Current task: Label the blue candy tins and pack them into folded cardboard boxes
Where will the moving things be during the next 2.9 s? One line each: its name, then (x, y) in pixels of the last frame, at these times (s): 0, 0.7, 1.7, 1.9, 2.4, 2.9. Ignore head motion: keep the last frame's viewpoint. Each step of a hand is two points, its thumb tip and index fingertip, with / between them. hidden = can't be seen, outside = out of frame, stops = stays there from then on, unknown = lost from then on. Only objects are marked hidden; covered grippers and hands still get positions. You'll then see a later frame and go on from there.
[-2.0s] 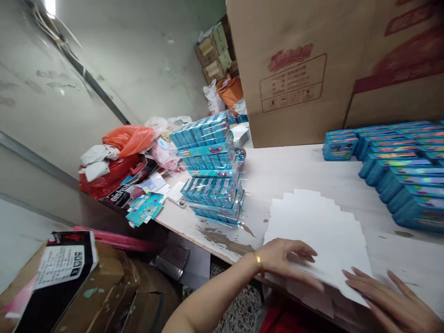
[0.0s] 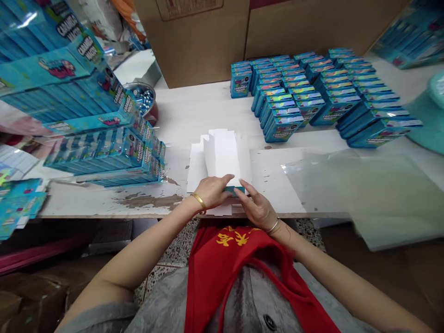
white and blue cardboard box blank: (225, 164) (225, 163) (225, 171) (236, 184) stops
left hand: (232, 193)/(233, 178) (221, 194)/(209, 169) (258, 206)/(257, 200) (246, 165)/(247, 157) (228, 168)/(227, 168) (227, 166)/(230, 169)
right hand: (245, 201)/(235, 188) (236, 197)/(232, 196) (259, 178)/(245, 166) (266, 178)/(250, 167) (255, 177)/(252, 174) (255, 171)/(249, 172)

